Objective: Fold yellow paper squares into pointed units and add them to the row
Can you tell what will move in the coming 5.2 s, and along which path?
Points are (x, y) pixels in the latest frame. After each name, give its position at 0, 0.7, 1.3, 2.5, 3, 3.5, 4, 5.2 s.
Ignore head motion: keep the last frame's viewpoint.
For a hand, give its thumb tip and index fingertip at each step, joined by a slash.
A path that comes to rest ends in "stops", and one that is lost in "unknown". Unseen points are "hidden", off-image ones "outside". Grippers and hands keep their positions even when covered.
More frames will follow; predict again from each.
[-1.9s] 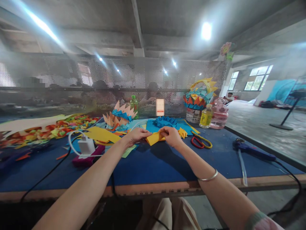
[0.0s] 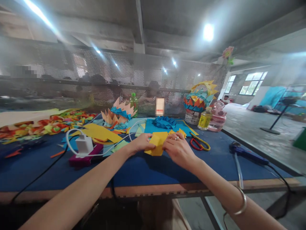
yellow paper square: (157, 143) (169, 159) (167, 159) (168, 159) stops
left hand: (169, 139)/(169, 137) (171, 174)/(170, 179) (171, 173)/(171, 179) (166, 159)/(169, 165) (174, 161)/(176, 164) (172, 161)/(172, 167) (171, 165)/(177, 161) (173, 160)/(173, 166)
right hand: (175, 146)/(175, 150) (183, 173)/(181, 172) (179, 166)/(183, 169) (180, 168)/(182, 168) (179, 167)/(182, 168) (179, 168)/(182, 167) (182, 167)/(182, 167) (182, 165)/(181, 167)

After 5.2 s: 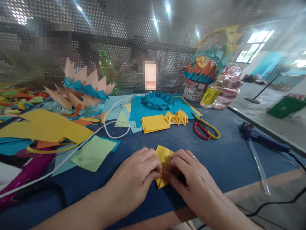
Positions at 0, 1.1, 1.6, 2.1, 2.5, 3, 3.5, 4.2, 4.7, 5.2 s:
left hand: (167, 167)/(169, 179) (165, 189)/(174, 182) (172, 192)/(184, 178) (174, 204)/(171, 181) (160, 189)/(170, 179) (156, 199)/(171, 185) (168, 202)/(178, 190) (167, 206)/(174, 192) (186, 214)/(184, 198) (175, 203)/(177, 192)
right hand: (181, 170)/(181, 176) (178, 170)/(182, 175) (188, 172)/(172, 174) (181, 184)/(176, 182) (182, 188)/(175, 181) (188, 181)/(175, 182) (183, 183)/(173, 178) (205, 180)/(191, 180) (208, 160)/(192, 156) (194, 153)/(186, 158)

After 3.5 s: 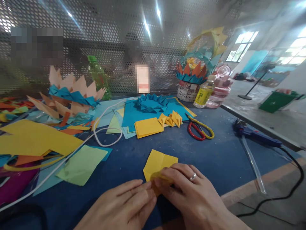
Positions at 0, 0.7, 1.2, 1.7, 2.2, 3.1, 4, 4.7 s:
yellow paper square: (159, 168) (160, 171) (158, 175) (155, 173) (151, 181) (154, 181) (155, 177) (156, 175)
left hand: (161, 215)/(172, 200) (160, 220)/(168, 202) outside/(177, 210) (168, 217)/(170, 203) (160, 168)/(165, 167) (153, 182)/(164, 191) (165, 177)/(167, 185) (163, 174)/(164, 184)
right hand: (178, 191)/(167, 187) (200, 187)/(185, 187) (203, 164)/(186, 161) (188, 157)/(181, 164) (173, 190)/(168, 200) (185, 185)/(176, 192) (174, 178)/(174, 180) (175, 178)/(177, 182)

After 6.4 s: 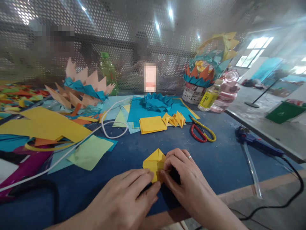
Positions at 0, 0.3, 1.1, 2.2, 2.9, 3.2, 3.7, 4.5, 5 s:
yellow paper square: (155, 165) (155, 166) (156, 164) (155, 166) (153, 168) (152, 170) (152, 173) (149, 177) (148, 183)
left hand: (165, 195)/(172, 188) (167, 198)/(170, 187) (177, 219)/(171, 186) outside/(172, 189) outside/(171, 187) outside/(168, 184) (156, 172)/(160, 172) (149, 190)/(159, 185) (154, 223)/(161, 213)
right hand: (177, 169)/(178, 176) (177, 170)/(178, 175) (185, 186)/(164, 186) (191, 187)/(167, 183) (197, 172)/(184, 169) (170, 154)/(164, 149) (171, 158)/(164, 152) (171, 187)/(170, 191) (171, 191)/(167, 194)

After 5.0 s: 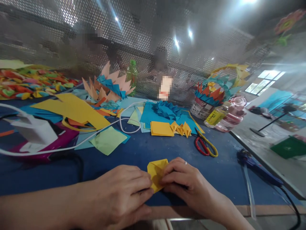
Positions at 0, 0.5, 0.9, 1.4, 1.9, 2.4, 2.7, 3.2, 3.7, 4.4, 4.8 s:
yellow paper square: (157, 174) (157, 173) (158, 172) (158, 171) (160, 170) (161, 171) (160, 172) (160, 170) (160, 172) (164, 180) (165, 179)
left hand: (161, 206)/(165, 201) (155, 205)/(160, 205) (167, 209)/(170, 195) (169, 208)/(165, 201) (172, 200)/(165, 196) (167, 200)/(161, 200) (161, 212)/(161, 200) (163, 206)/(166, 197) (155, 165)/(167, 171) (171, 189)/(170, 198) (173, 195)/(175, 201)
right hand: (175, 186)/(172, 188) (173, 178)/(174, 184) (174, 178)/(175, 182) (175, 176)/(177, 180) (178, 175)/(180, 171) (184, 168)/(179, 165) (185, 169)/(177, 167) (191, 181)/(176, 175) (187, 202)/(168, 183) (196, 212)/(180, 203) (187, 207)/(179, 203)

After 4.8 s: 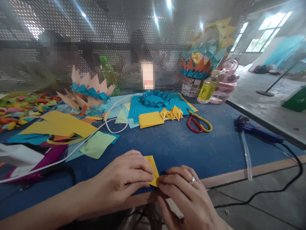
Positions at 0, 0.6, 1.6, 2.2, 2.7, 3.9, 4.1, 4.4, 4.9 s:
yellow paper square: (153, 171) (153, 169) (154, 169) (149, 169) (149, 169) (150, 169) (147, 166) (148, 171) (151, 174)
left hand: (161, 183)/(165, 187) (163, 170)/(163, 179) (164, 169)/(163, 178) (157, 169)/(161, 163) (158, 170)/(159, 164) (148, 169)/(162, 160) (147, 196)/(170, 181) (159, 210)/(167, 184) (165, 221)/(167, 189)
right hand: (176, 190)/(168, 189) (174, 180)/(173, 183) (175, 184)/(168, 183) (174, 184)/(167, 184) (173, 184)/(165, 183) (173, 186)/(165, 183) (174, 187)/(164, 182) (169, 168)/(162, 174) (169, 163)/(171, 166)

